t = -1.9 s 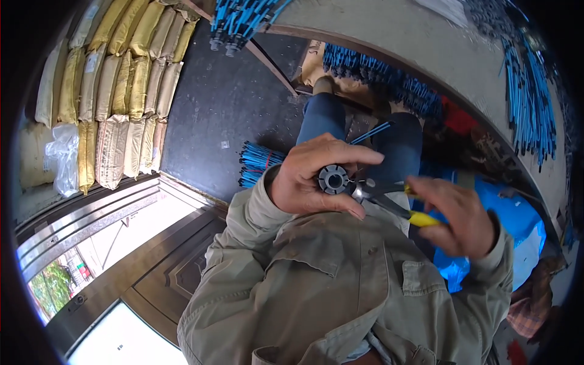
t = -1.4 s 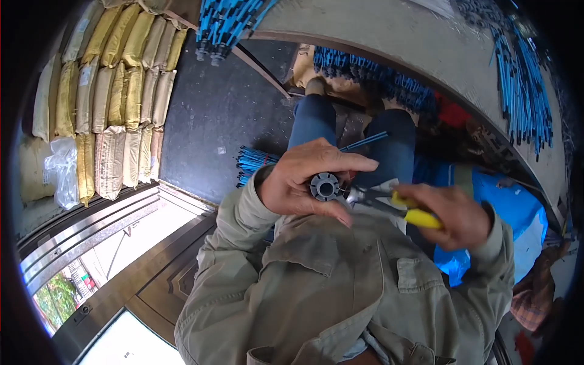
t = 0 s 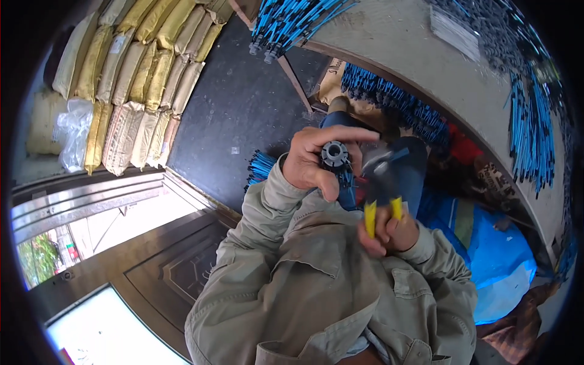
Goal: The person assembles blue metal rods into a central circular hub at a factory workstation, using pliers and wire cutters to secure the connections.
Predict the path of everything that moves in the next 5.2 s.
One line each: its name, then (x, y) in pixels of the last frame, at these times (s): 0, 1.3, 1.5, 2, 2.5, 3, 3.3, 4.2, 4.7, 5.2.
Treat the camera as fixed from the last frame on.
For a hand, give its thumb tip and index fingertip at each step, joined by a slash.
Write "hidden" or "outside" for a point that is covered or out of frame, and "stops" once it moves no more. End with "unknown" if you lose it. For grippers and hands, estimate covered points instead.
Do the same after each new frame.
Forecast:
yellow-handled cutting pliers: (382, 193) (389, 172) (381, 181) (384, 194) (383, 193) (386, 183) (384, 178) (388, 181) (383, 183) (411, 182)
blue umbrella rib assembly: (337, 160) (321, 173) (317, 176) (312, 180) (318, 174) (326, 177) (324, 171) (319, 171) (323, 166) (345, 178)
left hand: (320, 214)/(366, 136) (354, 179)/(345, 166) (352, 190)/(345, 165) (335, 228)/(348, 172) (342, 218)/(354, 165) (354, 214)/(358, 165) (358, 204)/(355, 159) (341, 207)/(341, 162) (330, 191)/(340, 150) (354, 211)/(362, 160)
right hand: (392, 221)/(382, 239) (403, 152)/(411, 153) (406, 188)/(412, 171) (399, 223)/(409, 179) (416, 221)/(413, 185) (418, 197)/(414, 170) (412, 198)/(413, 173) (401, 208)/(408, 192) (386, 201)/(392, 190) (432, 205)/(433, 189)

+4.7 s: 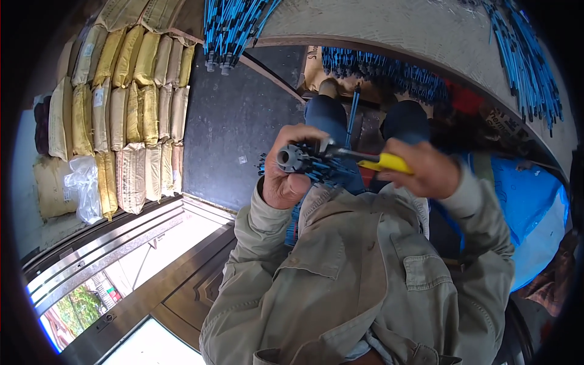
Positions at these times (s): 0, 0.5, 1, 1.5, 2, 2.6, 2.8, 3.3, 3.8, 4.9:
yellow-handled cutting pliers: (372, 162) (397, 155) (456, 38) stops
blue umbrella rib assembly: (301, 162) (325, 168) (263, 163) (332, 165) (330, 171) (341, 186) (342, 189) (340, 202) (342, 195) (338, 162)
left hand: (311, 186)/(316, 139) (343, 201)/(340, 144) (167, 175)/(184, 145) (273, 143)/(295, 133) (299, 157)/(322, 136) (333, 187)/(342, 177) (338, 182)/(346, 184) (334, 202)/(337, 199) (335, 204)/(334, 196) (320, 173)/(330, 148)
right hand: (382, 179)/(387, 165) (430, 174)/(428, 156) (460, 57)/(469, 38) (330, 182)/(310, 147) (332, 171)/(328, 153) (342, 179)/(342, 170) (344, 182)/(345, 174) (349, 196)/(349, 187) (349, 181)/(357, 179) outside

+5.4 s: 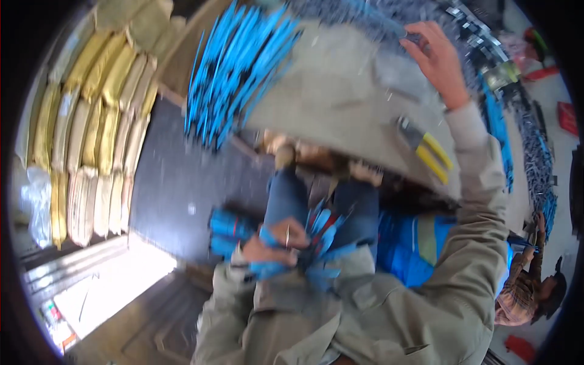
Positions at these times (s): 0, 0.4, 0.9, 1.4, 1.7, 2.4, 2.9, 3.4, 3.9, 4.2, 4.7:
blue umbrella rib assembly: (308, 251) (315, 278) (313, 288) (316, 284) (321, 283) (322, 284) (316, 284) (311, 282) (307, 282) (317, 286) (321, 297)
gray tubular plastic hub: (413, 39) (329, 256) (315, 291) (319, 273) (323, 275) (325, 273) (318, 276) (314, 276) (309, 275) (319, 280) (328, 293)
left hand: (294, 265)/(308, 247) (306, 285)/(318, 271) (307, 286)/(316, 272) (308, 286)/(317, 270) (316, 285)/(322, 270) (316, 287)/(311, 274) (311, 288)/(303, 277) (305, 287)/(298, 273) (300, 286)/(302, 264) (311, 292)/(314, 273) (314, 301)/(314, 285)
right hand: (407, 49)/(407, 39) (357, 239)/(339, 241) (346, 280)/(322, 287) (334, 289)/(330, 243) (327, 289)/(328, 256) (333, 276)/(325, 265) (327, 281)/(320, 270) (321, 285)/(315, 271) (313, 288)/(320, 269) (325, 294)/(327, 274) (331, 305)/(331, 285)

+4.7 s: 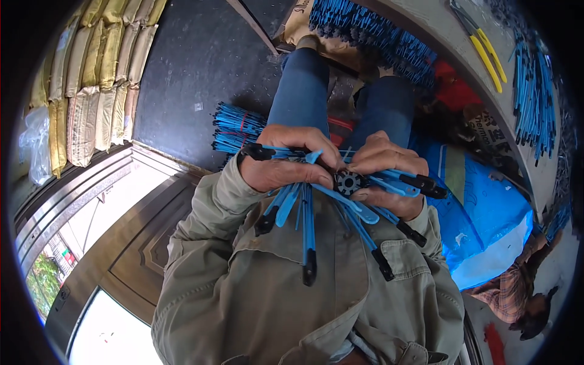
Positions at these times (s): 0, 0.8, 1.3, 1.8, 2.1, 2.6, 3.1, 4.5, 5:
yellow-handled cutting pliers: (479, 40) (479, 40) (479, 40) (479, 40) (479, 40) (479, 40) (479, 40) (394, 137) (385, 146)
blue umbrella rib assembly: (338, 186) (329, 180) (313, 121) (347, 143) (350, 148) (320, 174) (313, 185) (319, 158) (315, 152)
gray tubular plastic hub: (348, 182) (341, 179) (321, 112) (358, 147) (360, 148) (321, 176) (312, 179) (316, 156) (311, 151)
left hand: (326, 190)/(329, 166) (320, 168)/(323, 160) (313, 148)/(301, 102) (330, 154)/(343, 125) (342, 163)/(351, 131) (317, 203)/(330, 164) (329, 202)/(331, 165) (341, 177)/(345, 143) (340, 177)/(341, 135)
right hand: (350, 202)/(354, 169) (346, 189)/(346, 157) (316, 130)/(327, 103) (352, 166)/(358, 135) (356, 162)/(365, 134) (343, 187)/(335, 176) (322, 188)/(328, 180) (404, 112)/(411, 103) (392, 134)/(390, 131)

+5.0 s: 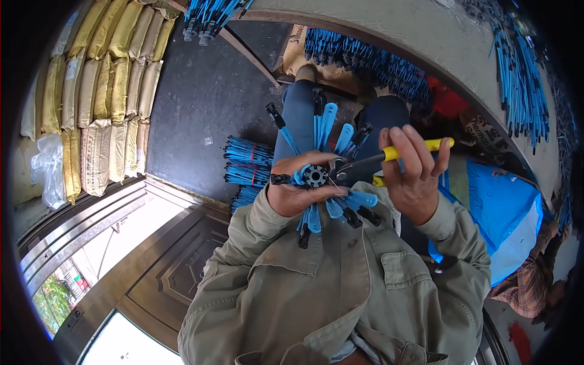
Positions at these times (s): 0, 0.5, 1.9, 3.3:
yellow-handled cutting pliers: (379, 164) (373, 186) (370, 186) (389, 186)
blue umbrella rib assembly: (318, 177) (319, 187) (314, 186) (332, 186)
gray tubular plastic hub: (315, 176) (319, 186) (313, 185) (332, 185)
left hand: (343, 197)/(339, 159) (341, 212)/(341, 166) (336, 221)/(344, 173) (341, 225)/(353, 177)
right hand: (386, 152)/(383, 150) (395, 190)/(396, 170) (403, 222)/(382, 191) (419, 207)/(428, 184)

